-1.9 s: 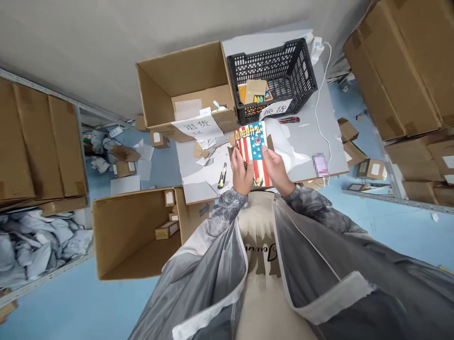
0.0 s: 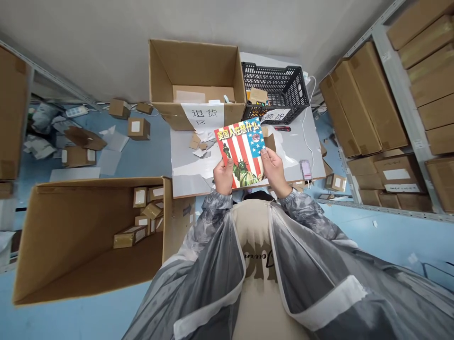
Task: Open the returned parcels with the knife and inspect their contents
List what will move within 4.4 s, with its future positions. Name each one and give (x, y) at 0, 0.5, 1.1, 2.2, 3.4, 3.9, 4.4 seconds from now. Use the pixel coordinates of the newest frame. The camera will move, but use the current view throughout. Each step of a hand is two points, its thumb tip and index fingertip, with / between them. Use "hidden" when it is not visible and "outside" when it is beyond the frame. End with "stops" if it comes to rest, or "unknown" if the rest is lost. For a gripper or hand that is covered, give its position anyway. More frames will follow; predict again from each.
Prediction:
book with American flag cover: (243, 154) (244, 155) (251, 158) (259, 113) (262, 102) stops
small open cardboard box: (269, 144) (269, 144) (269, 144) (269, 144) (247, 151) (251, 135) (248, 155)
left hand: (232, 153)/(234, 156) (245, 157)/(237, 145) (244, 153)/(245, 155) (252, 110)/(248, 113) (228, 154)/(226, 157) unknown
right hand: (261, 147)/(250, 144) (249, 159)/(240, 155) (262, 147)/(253, 145) (275, 97)/(268, 104) (261, 154)/(259, 152) (269, 138)/(262, 138) (270, 157)/(264, 160)

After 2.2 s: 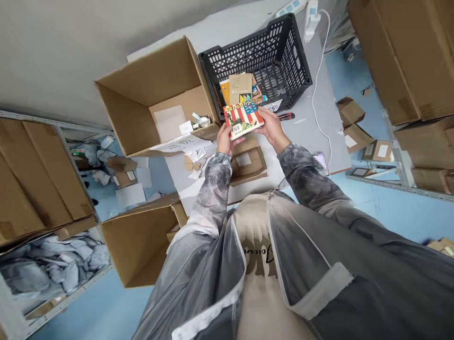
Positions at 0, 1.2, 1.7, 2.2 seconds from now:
book with American flag cover: (243, 118) (243, 102) stops
small open cardboard box: (246, 161) (243, 161) (232, 163) (244, 167)
left hand: (233, 118)/(232, 117) (224, 167)/(226, 166) unknown
right hand: (253, 100)/(251, 103) (259, 160)/(258, 155) (257, 156)/(254, 148) (270, 163)/(267, 162)

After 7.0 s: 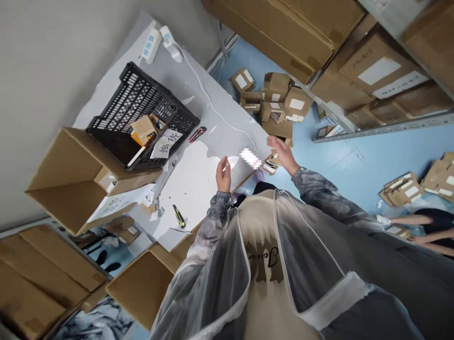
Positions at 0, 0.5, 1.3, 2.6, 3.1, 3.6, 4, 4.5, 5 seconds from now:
small taped cardboard parcel: hidden hidden (198, 226) (198, 226) (198, 226) (203, 221) (209, 224) stops
left hand: (228, 161)/(227, 157) (207, 202)/(212, 197) (178, 263)/(185, 251) (193, 251)/(194, 249) (206, 233)/(206, 236) (205, 225)/(209, 222) (210, 230)/(211, 230) unknown
right hand: (272, 138)/(266, 138) (212, 178)/(216, 177) (165, 266)/(173, 257) (157, 265)/(165, 255) unknown

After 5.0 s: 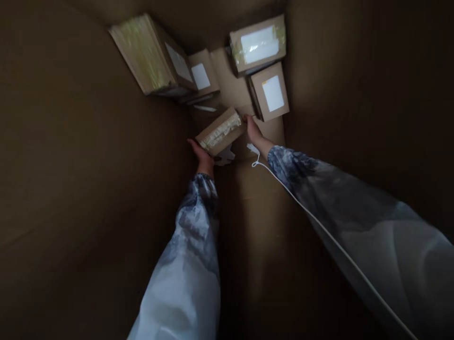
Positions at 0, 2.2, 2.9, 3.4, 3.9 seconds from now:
small taped cardboard parcel: (220, 132) (365, 272) (364, 270) (364, 270) (373, 263)
black and yellow utility knife: (404, 336) (404, 336) (380, 248) (412, 257) (388, 291)
right hand: (241, 110)/(239, 119) (402, 303)/(378, 273) unknown

